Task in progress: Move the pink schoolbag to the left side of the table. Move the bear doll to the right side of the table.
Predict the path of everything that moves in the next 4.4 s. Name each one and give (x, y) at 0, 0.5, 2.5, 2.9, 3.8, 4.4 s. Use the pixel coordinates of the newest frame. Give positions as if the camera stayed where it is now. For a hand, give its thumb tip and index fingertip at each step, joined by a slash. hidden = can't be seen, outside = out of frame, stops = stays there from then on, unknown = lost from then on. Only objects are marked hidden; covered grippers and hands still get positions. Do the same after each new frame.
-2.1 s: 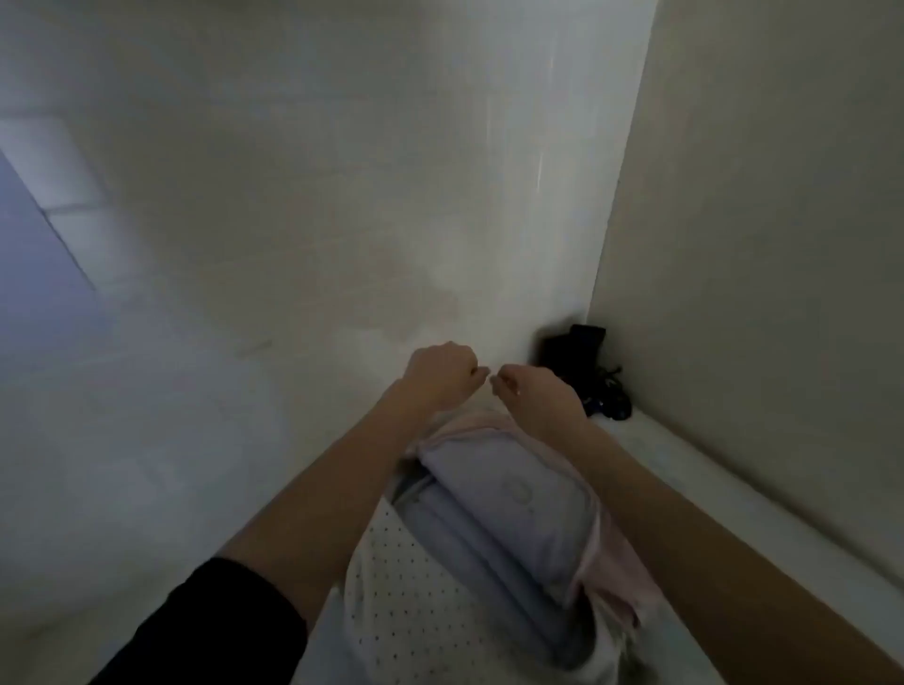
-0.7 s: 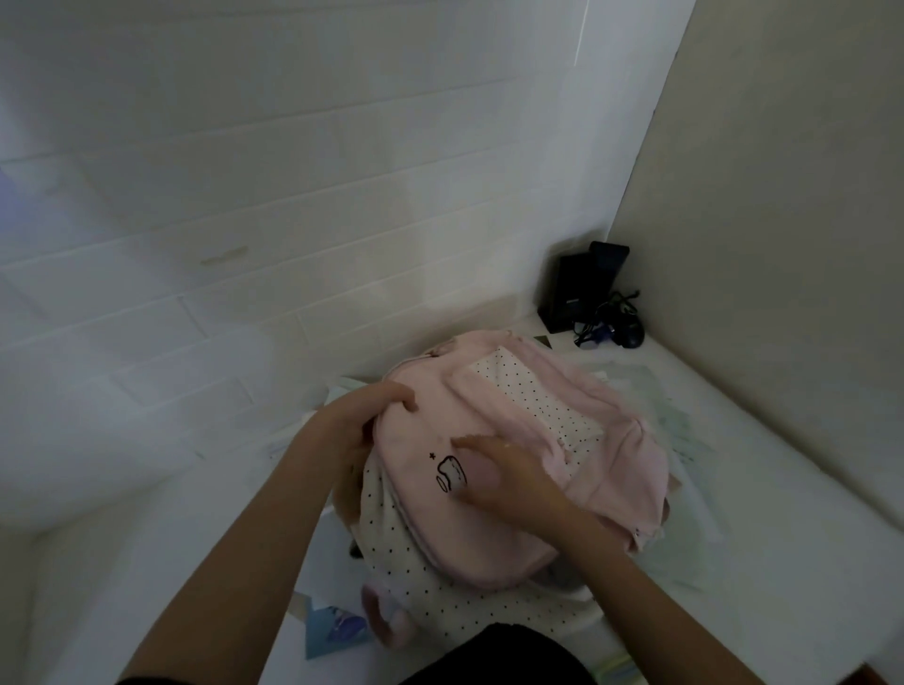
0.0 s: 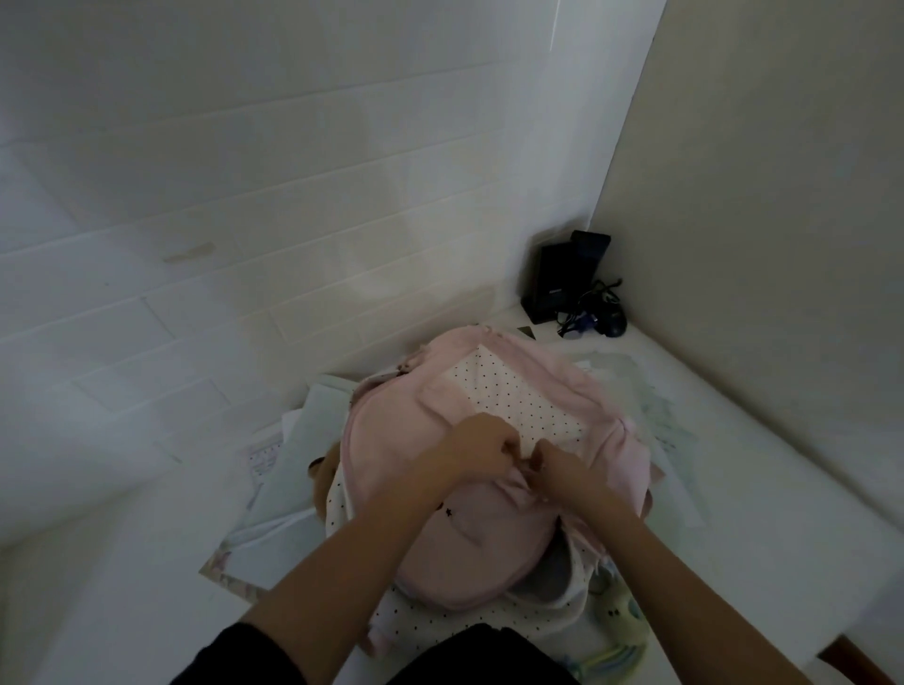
pink schoolbag: (487, 480) (482, 478) (134, 435) (37, 637) outside (104, 568)
brown plush bear doll: (323, 477) (323, 477) (323, 477) (323, 477) (323, 477) (398, 486)
left hand: (510, 456)/(513, 459) (503, 410)/(485, 417) unknown
right hand: (523, 467)/(534, 477) (481, 448)/(494, 442) (79, 329)/(99, 310) (25, 573)/(10, 581) (324, 439)/(308, 435) (411, 538)/(384, 431)

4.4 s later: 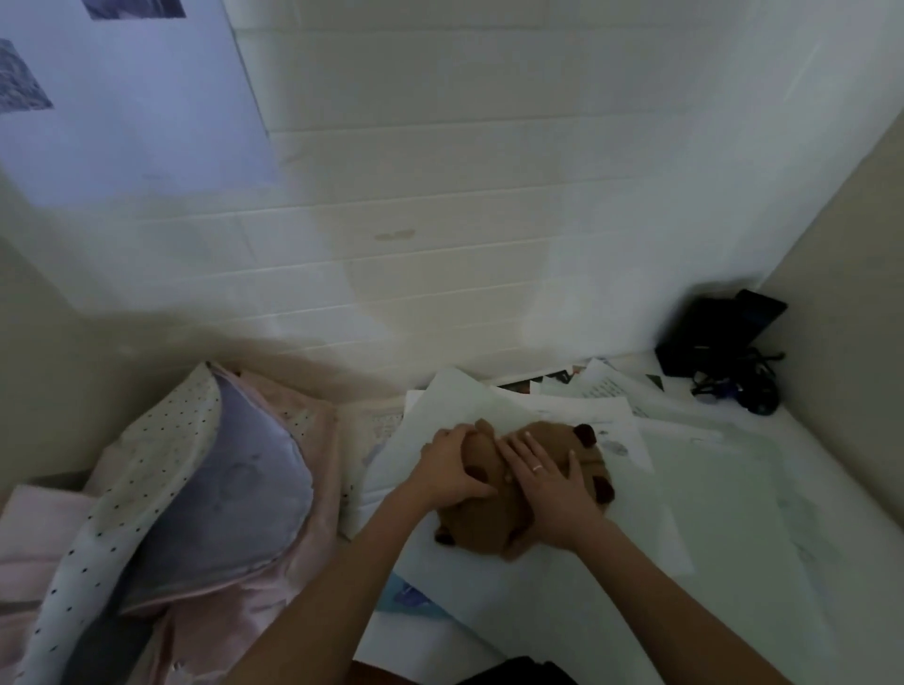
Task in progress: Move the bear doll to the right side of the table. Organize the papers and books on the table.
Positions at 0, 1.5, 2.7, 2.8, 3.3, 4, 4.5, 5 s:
brown plush bear doll: (523, 487) (791, 490) (811, 512) stops
pale green sheet with handwritten exercises: (544, 586) (563, 521) (574, 508) (582, 513) (627, 463) (564, 495) (550, 505) (496, 482)
pale green sheet with blank back: hidden (481, 422) (481, 422) (481, 422) (481, 422) (481, 422) (481, 422) (606, 566)
left hand: (497, 490)/(474, 429) (585, 531)/(581, 457) (525, 476)/(485, 451) (520, 468)/(485, 452) (514, 452)/(501, 450) (521, 451)/(526, 455) (519, 434)/(529, 441) (448, 453)/(433, 429)
right hand: (502, 543)/(501, 433) (755, 473)/(827, 478) (668, 480)/(683, 483) (685, 481)/(681, 483) (672, 486)/(676, 475) (655, 557)/(617, 521) (601, 531)/(608, 509) (604, 548)/(680, 526)

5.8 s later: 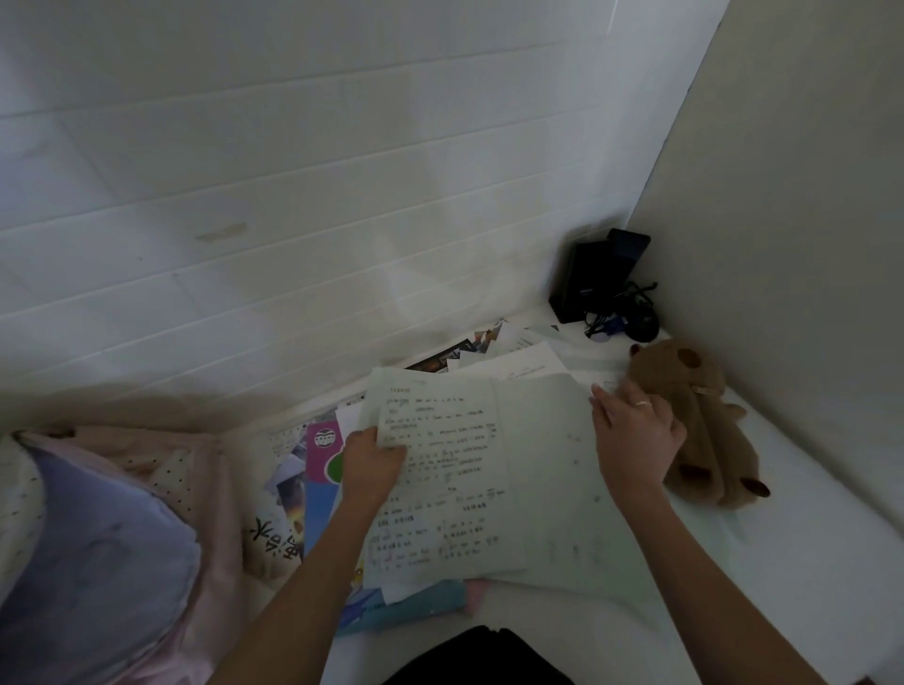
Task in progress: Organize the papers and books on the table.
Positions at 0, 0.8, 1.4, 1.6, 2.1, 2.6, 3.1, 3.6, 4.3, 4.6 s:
pale green sheet with handwritten exercises: (438, 477) (430, 482) (433, 555) (423, 492) (405, 580) (406, 583) (404, 585) hidden hidden hidden
pale green sheet with blank back: (558, 480) (565, 463) (452, 443) (512, 402) (439, 458) (423, 458) (423, 457) (432, 463) (431, 465) (451, 463)
white printed worksheet with illustrations: (520, 366) (520, 366) (520, 366) (520, 366) (520, 366) (535, 437) (530, 438) (502, 406) (541, 400) (551, 367)
left hand: (399, 448)/(393, 440) (385, 447)/(361, 405) (424, 423)/(391, 398) (388, 446)/(364, 397) (388, 406)/(416, 422) (392, 456)/(351, 423) (392, 457)/(350, 425) (399, 456)/(354, 419) (413, 461)/(364, 412) (414, 434)/(403, 417)
right hand: (599, 402)/(596, 389) (617, 444)/(629, 453) (494, 453)/(504, 460) (583, 406)/(575, 413) (494, 450)/(498, 421) (562, 446)/(628, 452) (559, 455)/(573, 452) (526, 392)/(524, 404) (606, 410)/(604, 413) (568, 411)/(550, 410)

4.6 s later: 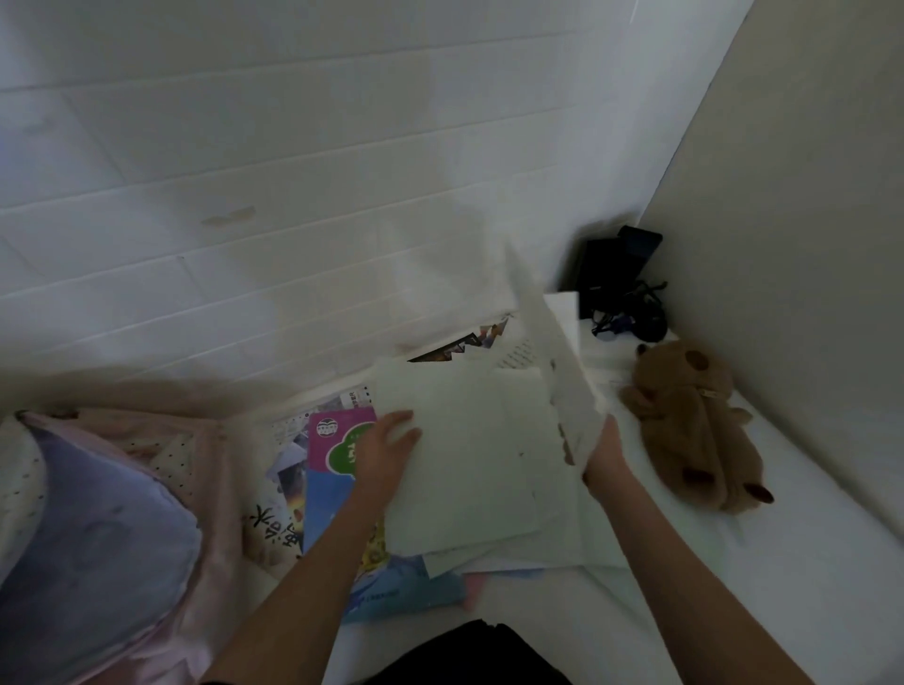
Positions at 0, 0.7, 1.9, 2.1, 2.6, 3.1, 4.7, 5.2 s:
pale green sheet with blank back: (455, 459) (447, 539) hidden hidden hidden hidden hidden hidden
white printed worksheet with illustrations: (558, 364) (446, 436) (418, 490) (439, 460) (429, 532) (516, 425) hidden hidden
pale green sheet with blank back: (586, 523) (577, 464) (495, 440) (522, 444) (479, 446) (454, 446) (449, 458) (456, 454)
white printed test paper: hidden hidden (621, 433) (621, 433) (621, 433) (601, 453) (563, 425) (548, 417)
left hand: (416, 427)/(406, 409) (387, 419)/(381, 392) (418, 409)/(427, 424) (427, 442)/(436, 432) (439, 418)/(443, 431) (418, 451)/(383, 424) (419, 459)/(407, 413) (423, 458)/(425, 438)
right hand: (572, 410)/(555, 408) (579, 474)/(656, 455) (560, 421)/(561, 424) (574, 428)/(585, 427) (516, 475)/(521, 427) (577, 494)/(666, 465) (630, 414)/(628, 422) unknown

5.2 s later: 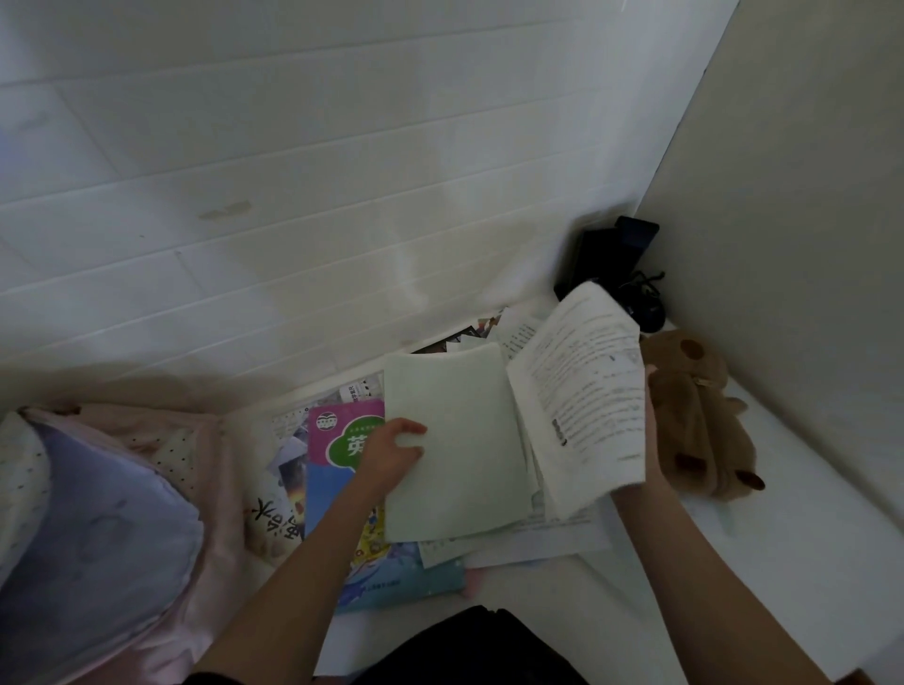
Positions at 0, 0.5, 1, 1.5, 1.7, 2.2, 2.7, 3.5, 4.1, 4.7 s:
pale green sheet with blank back: (455, 445) (463, 514) (463, 514) (519, 436) (527, 436) (518, 462) (486, 527) hidden hidden hidden
white printed test paper: (539, 398) (511, 382) (469, 430) (460, 430) (472, 428) (443, 417) (486, 419) (496, 367) (431, 450) (405, 433)
white printed test paper: (572, 534) (572, 534) (572, 534) (590, 451) (591, 449) (588, 448) (601, 447) (601, 447) (571, 471) (511, 421)
left hand: (422, 449)/(425, 430) (456, 370)/(500, 385) (422, 395)/(426, 405) (425, 426)/(399, 416) (429, 428)/(417, 420) (403, 397)/(398, 414) (442, 422)/(414, 421) (458, 405)/(446, 388) (407, 466)/(399, 454) (409, 449)/(398, 441)

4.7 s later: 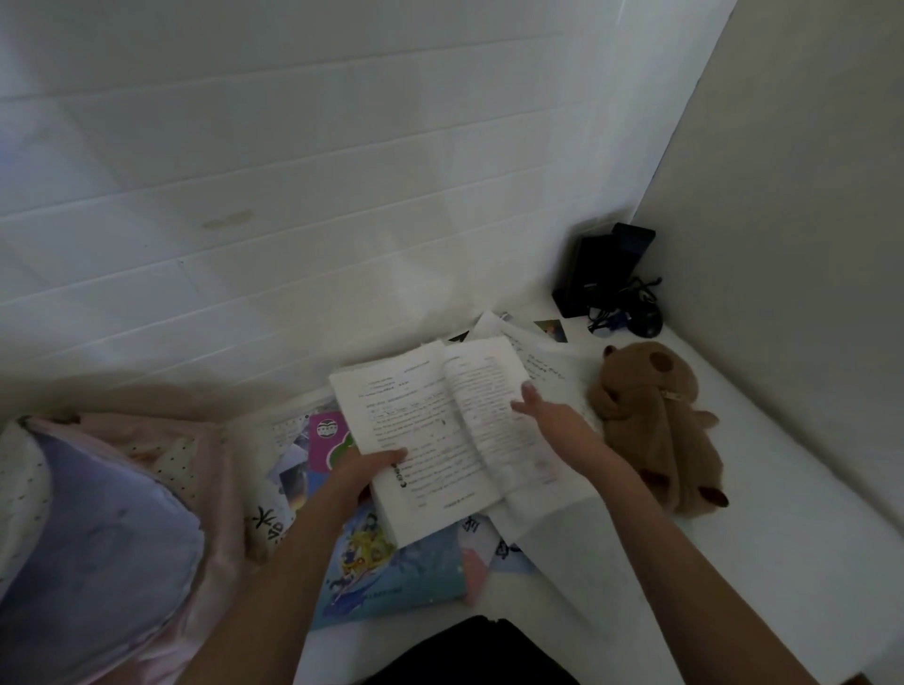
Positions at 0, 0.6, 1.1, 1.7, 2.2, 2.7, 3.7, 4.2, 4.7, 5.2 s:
brown plush bear doll: (658, 428) (658, 428) (658, 428) (658, 428) (658, 428) (658, 428) (658, 428) (658, 428) (743, 417) (737, 426)
white printed test paper: (410, 441) (386, 455) (416, 451) hidden hidden hidden hidden hidden hidden hidden
white printed test paper: (511, 427) (467, 437) (501, 414) (453, 440) (393, 435) (397, 446) (388, 426) (388, 426) (389, 431) (381, 434)
bunch of pale green handwritten sheets: (558, 388) (558, 388) (558, 388) (558, 388) (544, 431) (524, 397) (519, 413) (532, 393) (603, 405) (598, 405)
left hand: (410, 455)/(399, 447) (411, 463)/(404, 447) (415, 465)/(403, 440) (385, 415)/(400, 426) (354, 445)/(329, 416) (361, 450)/(334, 423) (463, 398)/(462, 404) (497, 501)/(480, 438) (509, 491)/(489, 431) (501, 437)/(491, 443)
right hand: (523, 387)/(515, 404) (496, 429)/(525, 411) (578, 392)/(574, 403) (516, 443)/(505, 429) (458, 517)/(497, 435) (572, 386)/(558, 369) (481, 513)/(498, 441) (512, 486)/(533, 427) (577, 479)/(604, 431) (517, 467)/(556, 423)

